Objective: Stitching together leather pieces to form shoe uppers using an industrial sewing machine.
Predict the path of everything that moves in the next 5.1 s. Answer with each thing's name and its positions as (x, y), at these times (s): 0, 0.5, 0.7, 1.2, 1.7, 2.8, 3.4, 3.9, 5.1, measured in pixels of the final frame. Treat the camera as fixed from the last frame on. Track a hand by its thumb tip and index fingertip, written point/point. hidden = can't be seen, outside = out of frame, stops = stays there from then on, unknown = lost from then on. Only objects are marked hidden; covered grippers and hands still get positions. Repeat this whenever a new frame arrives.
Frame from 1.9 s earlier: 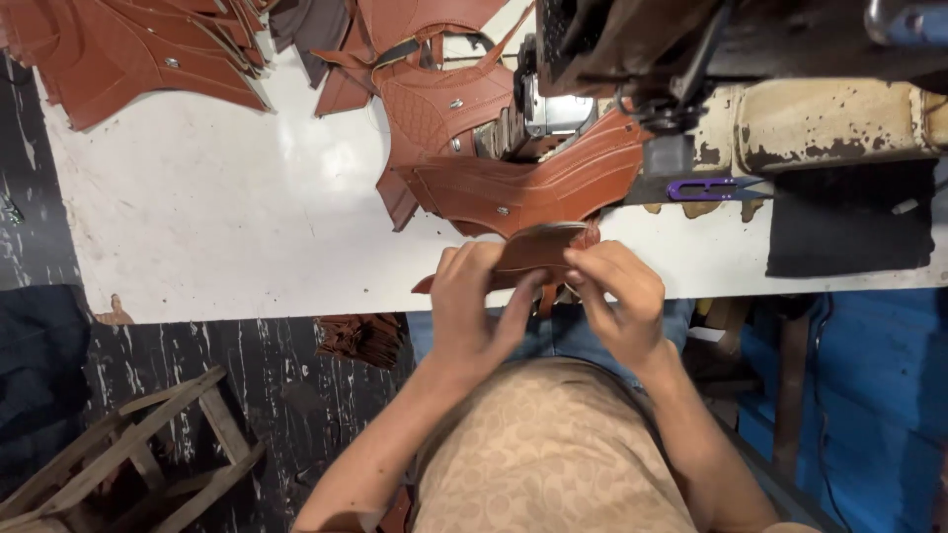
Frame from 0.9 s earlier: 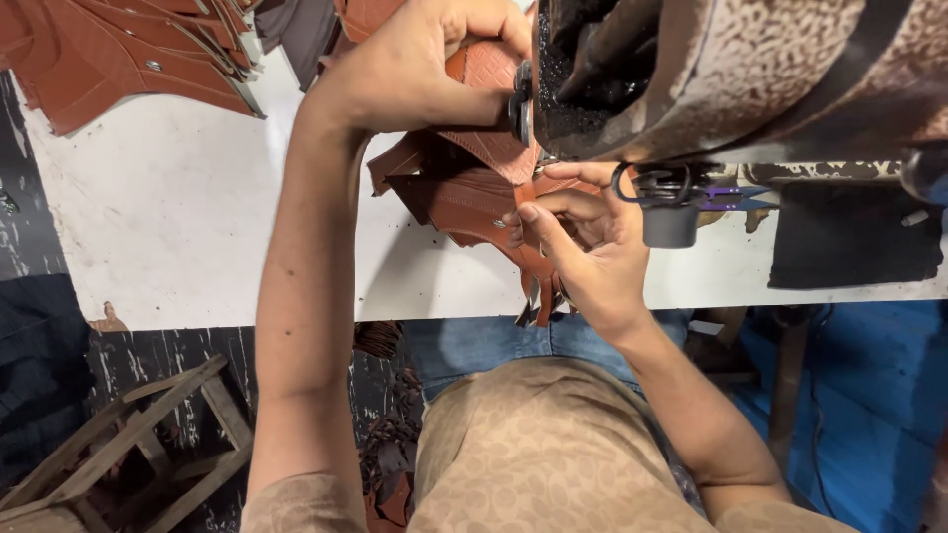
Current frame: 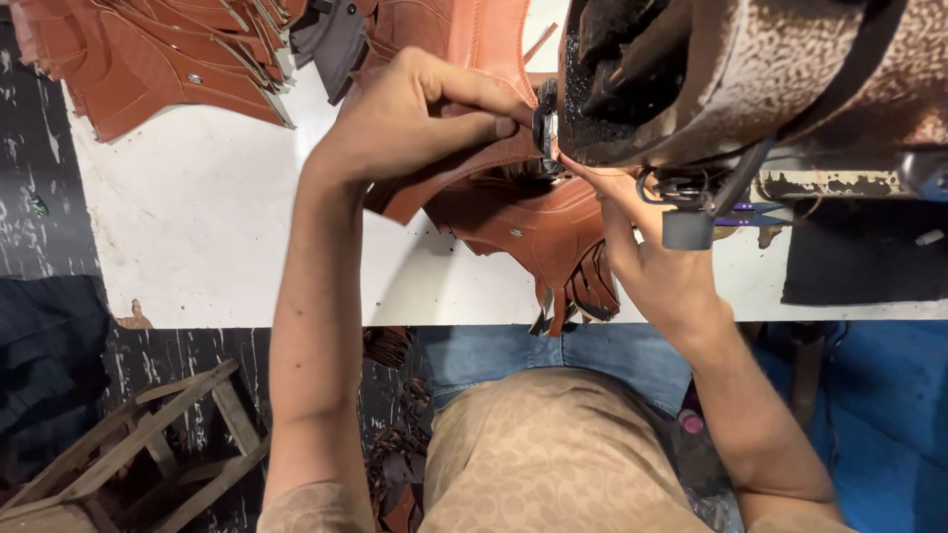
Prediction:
brown leather shoe upper with metal stud: (474, 104) (472, 168) (489, 194) (534, 203) (550, 179) (537, 152) (516, 131) (475, 117) (474, 85)
left hand: (504, 127)/(528, 117) (503, 182)/(528, 150) (518, 200)/(523, 162) (526, 163)/(495, 102) (519, 143)/(521, 127) (528, 149)/(526, 109) (501, 135)/(520, 112) (509, 156)/(520, 136) (529, 118)/(544, 97)
right hand: (605, 191)/(573, 153) (628, 186)/(575, 142) (604, 193)/(589, 155) (580, 227)/(582, 184) (561, 225)/(594, 157) (568, 212)/(586, 159) (619, 187)/(616, 181) (662, 187)/(666, 174) unknown

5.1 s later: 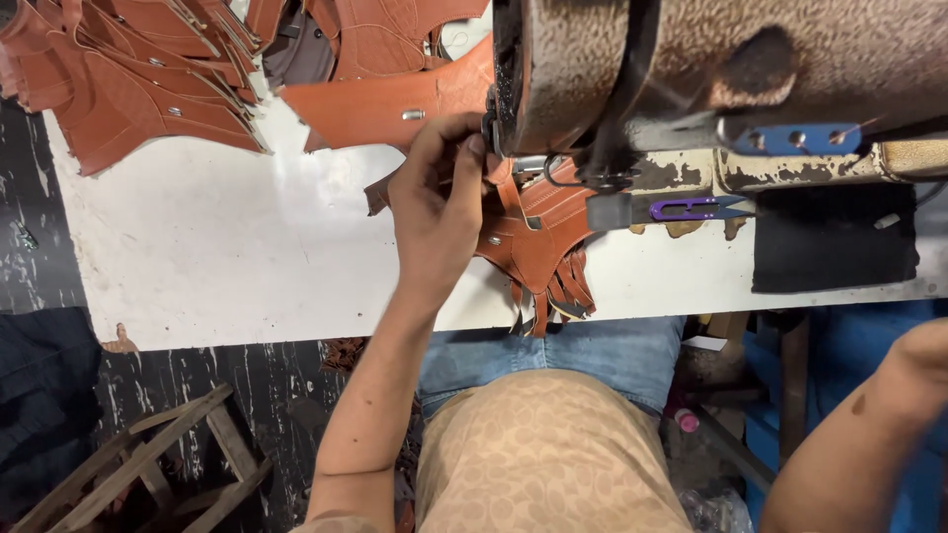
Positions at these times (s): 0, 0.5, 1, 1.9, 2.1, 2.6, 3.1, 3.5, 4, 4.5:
brown leather shoe upper with metal stud: (526, 234) (526, 234) (526, 234) (526, 234) (526, 262) (550, 243) (513, 235) (462, 142) (460, 127) (454, 116)
brown leather shoe upper with metal stud: (382, 41) (382, 41) (406, 22) (384, 72) (362, 47) stops
left hand: (474, 144)/(487, 125) (487, 140)/(498, 118) (375, 14)/outside (408, 115)/(403, 75) (394, 201)/(390, 179) (494, 282)/(497, 244) (496, 258)/(477, 228) (476, 121)/(489, 90) (484, 117)/(495, 108) (475, 98)/(483, 92)

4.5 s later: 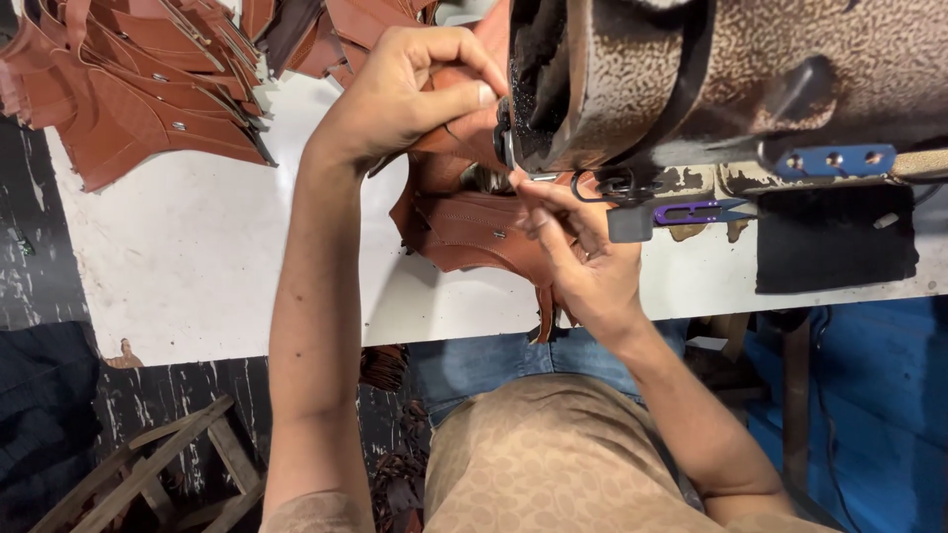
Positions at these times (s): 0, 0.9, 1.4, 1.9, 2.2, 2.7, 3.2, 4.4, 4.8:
brown leather shoe upper with metal stud: (471, 118) (439, 132) (439, 136) (439, 190) (460, 216) (507, 212) (496, 179) stops
left hand: (489, 101)/(496, 95) (460, 138)/(477, 128) (459, 151)/(480, 141) (465, 197)/(472, 165) (487, 246)/(485, 201) (474, 178)/(473, 144) (456, 152)/(465, 137) (478, 171)/(473, 135) (478, 165)/(478, 128)
right hand: (536, 220)/(525, 180) (573, 205)/(517, 165) (581, 208)/(522, 167) (568, 193)/(524, 157) (527, 240)/(519, 200) (505, 265)/(536, 186) (530, 218)/(555, 186) (530, 211)/(533, 170) (528, 205)/(541, 157)

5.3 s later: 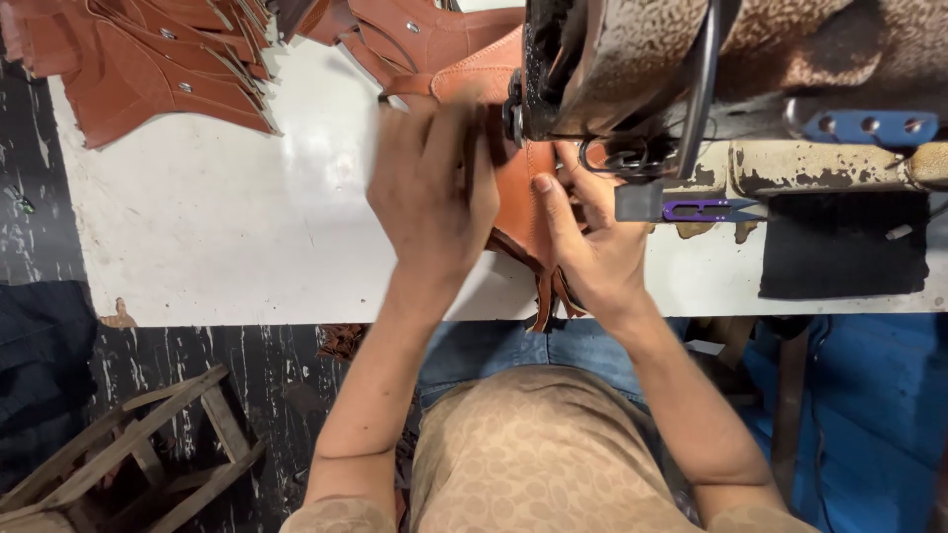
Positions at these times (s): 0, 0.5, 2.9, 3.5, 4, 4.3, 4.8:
brown leather shoe upper with metal stud: (515, 155) (477, 119) outside stops
brown leather shoe upper with metal stud: (505, 218) (505, 218) (619, 212) (537, 255) (401, 98) (422, 97) (436, 53)
left hand: (483, 127)/(492, 86) (488, 160)/(504, 130) (511, 174)/(489, 123) (538, 284)/(534, 247) (450, 91)/(457, 14) (473, 84)/(479, 76) (483, 61)/(482, 58)
right hand: (548, 180)/(560, 136) (645, 160)/(644, 145) outside (596, 255)/(624, 220) (527, 166)/(536, 137) (499, 206)/(523, 153) (503, 199)/(518, 164)

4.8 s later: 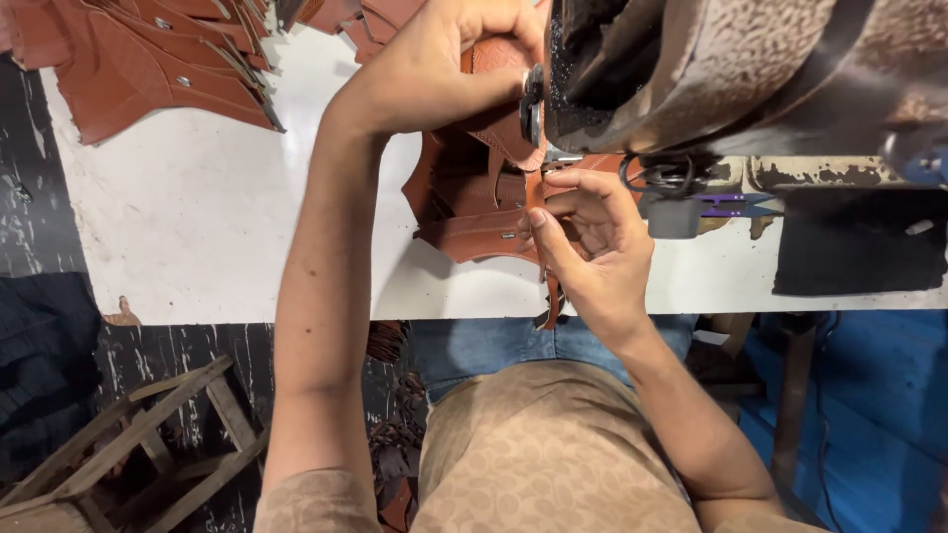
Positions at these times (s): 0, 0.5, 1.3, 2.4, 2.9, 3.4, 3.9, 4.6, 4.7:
brown leather shoe upper with metal stud: (501, 96) (482, 89) (497, 184) (525, 127) (519, 159) (527, 148) (512, 116) (465, 101) (466, 102)
left hand: (522, 81)/(521, 78) (499, 106)/(519, 98) (508, 182)/(508, 146) (499, 123)/(508, 102) (526, 180)/(515, 134) (509, 132)/(513, 84) (489, 119)/(512, 92) (505, 151)/(514, 121) (508, 146)/(517, 116)
right hand: (539, 218)/(554, 183) (595, 182)/(575, 144) (561, 204)/(562, 158) (574, 168)/(594, 141) (558, 193)/(577, 149) (550, 201)/(567, 144) (621, 160)/(621, 135) (627, 202)/(647, 185) (631, 206)/(650, 190)

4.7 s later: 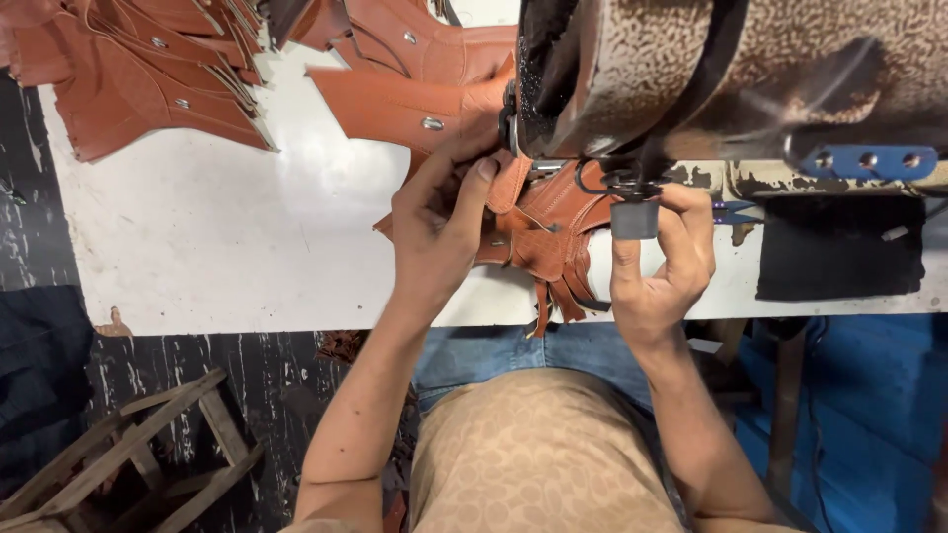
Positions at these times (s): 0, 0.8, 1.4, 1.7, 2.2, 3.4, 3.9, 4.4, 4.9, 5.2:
brown leather shoe upper with metal stud: (430, 44) (430, 44) outside outside outside outside outside outside hidden hidden
brown leather shoe upper with metal stud: (447, 121) (447, 71) (443, 112) stops
brown leather shoe upper with metal stud: (536, 232) (536, 232) (536, 232) (481, 193) (420, 153) (421, 112) (416, 77) (377, 63) (370, 151) (373, 169)
left hand: (489, 164)/(499, 134) (483, 114)/(504, 124) (392, 26)/(325, 3) (525, 261)/(487, 204) (465, 180)/(409, 118) (480, 116)/(505, 82) (482, 81)/(496, 63) (456, 86)/(464, 78) (438, 171)/(449, 153) (446, 178)/(453, 160)
right hand: (610, 222)/(628, 206) (838, 248)/(822, 218) (757, 239)/(751, 229) (678, 246)/(678, 244) (551, 185)/(555, 179) (514, 231)/(518, 191) (526, 202)/(516, 157) (556, 184)/(514, 136) (571, 171)/(526, 143) (565, 172)/(529, 131)

